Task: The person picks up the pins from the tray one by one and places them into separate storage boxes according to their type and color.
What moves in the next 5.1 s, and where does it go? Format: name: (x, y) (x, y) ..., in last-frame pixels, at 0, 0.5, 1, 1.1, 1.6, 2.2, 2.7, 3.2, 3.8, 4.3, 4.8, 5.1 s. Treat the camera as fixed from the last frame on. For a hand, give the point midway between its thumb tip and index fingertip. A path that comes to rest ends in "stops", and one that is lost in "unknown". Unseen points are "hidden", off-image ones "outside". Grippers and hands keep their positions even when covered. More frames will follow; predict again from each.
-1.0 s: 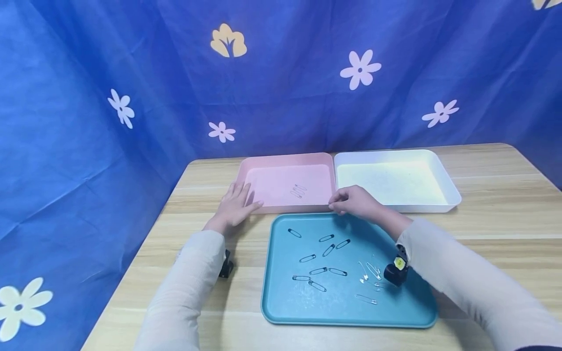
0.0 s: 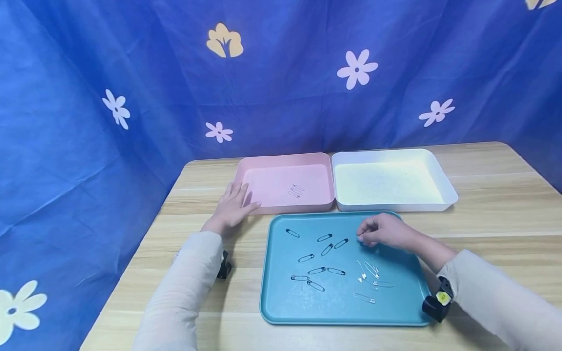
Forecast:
silver safety pin: (371, 268) (371, 268) (373, 268) (373, 268) (371, 264) (370, 257) (367, 251) (351, 238) (323, 204) (310, 189) (295, 185) (294, 186)
right hand: (345, 238) (359, 255) (362, 262) (362, 261) (361, 258) (362, 256) (360, 251) (339, 233) (314, 205) (301, 189) (288, 186) (286, 188)

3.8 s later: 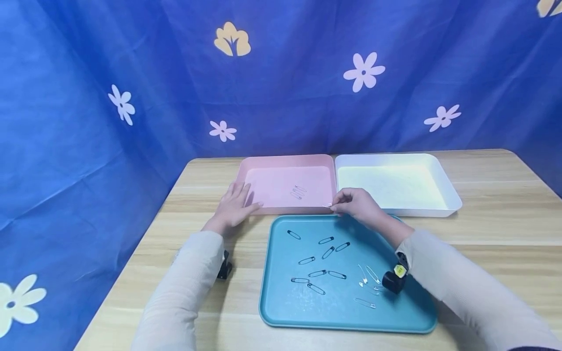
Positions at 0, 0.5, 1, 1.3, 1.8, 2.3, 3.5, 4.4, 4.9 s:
silver safety pin: (327, 207) (314, 191) (299, 187) stops
right hand: (317, 207) (304, 190) (291, 188) (290, 189) (288, 191) (289, 187) (303, 193) (335, 225) (350, 242)

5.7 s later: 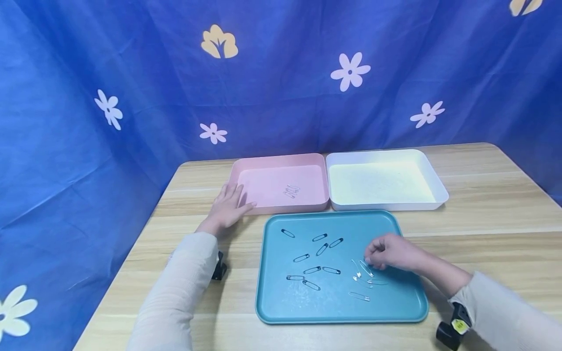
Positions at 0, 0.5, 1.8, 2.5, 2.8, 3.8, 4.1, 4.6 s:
silver safety pin: (366, 268) (367, 268) (354, 255) (329, 223) (320, 208) (294, 191) (290, 188) (283, 191)
right hand: (354, 262) (354, 271) (343, 253) (317, 224) (310, 212) (287, 191) (283, 188) (277, 192)

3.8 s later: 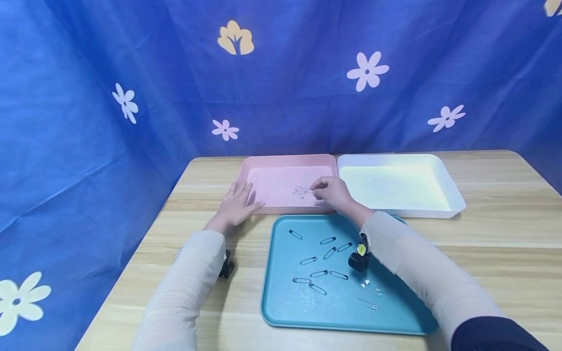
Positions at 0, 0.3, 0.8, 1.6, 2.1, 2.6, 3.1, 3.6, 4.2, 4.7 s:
silver safety pin: (305, 191) (300, 189) (294, 191) stops
right hand: (298, 191) (293, 188) (287, 191) (284, 194) (286, 191) (291, 191) (300, 199) (313, 216) (340, 240) (356, 262)

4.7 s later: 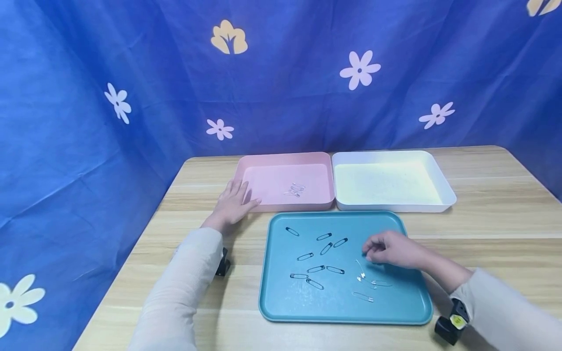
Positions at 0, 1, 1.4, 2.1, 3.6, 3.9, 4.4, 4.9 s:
silver safety pin: (381, 283) (381, 282) (379, 281) (370, 262) (319, 202) (312, 194) (301, 182) (299, 182)
right hand: (351, 258) (368, 281) (368, 280) (358, 263) (308, 206) (302, 197) (290, 184) (287, 181)

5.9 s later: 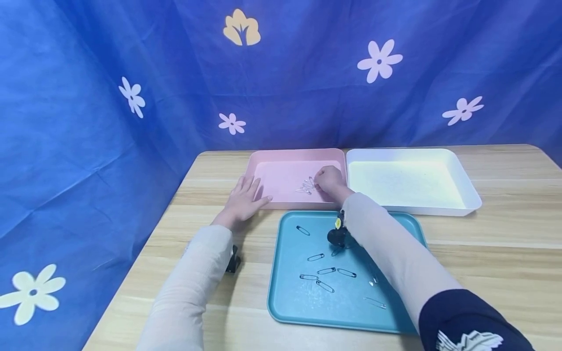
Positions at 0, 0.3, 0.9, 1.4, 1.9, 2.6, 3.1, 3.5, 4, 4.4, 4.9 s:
silver safety pin: (374, 272) (374, 272) (374, 272) (374, 272) (374, 272) (374, 272) (374, 272) (374, 272) (374, 270) (370, 268) (362, 258)
right hand: (303, 181) (303, 181) (310, 182) (318, 194) (332, 212) (353, 239) (363, 262) (364, 273) (364, 275) (365, 272) (354, 261)

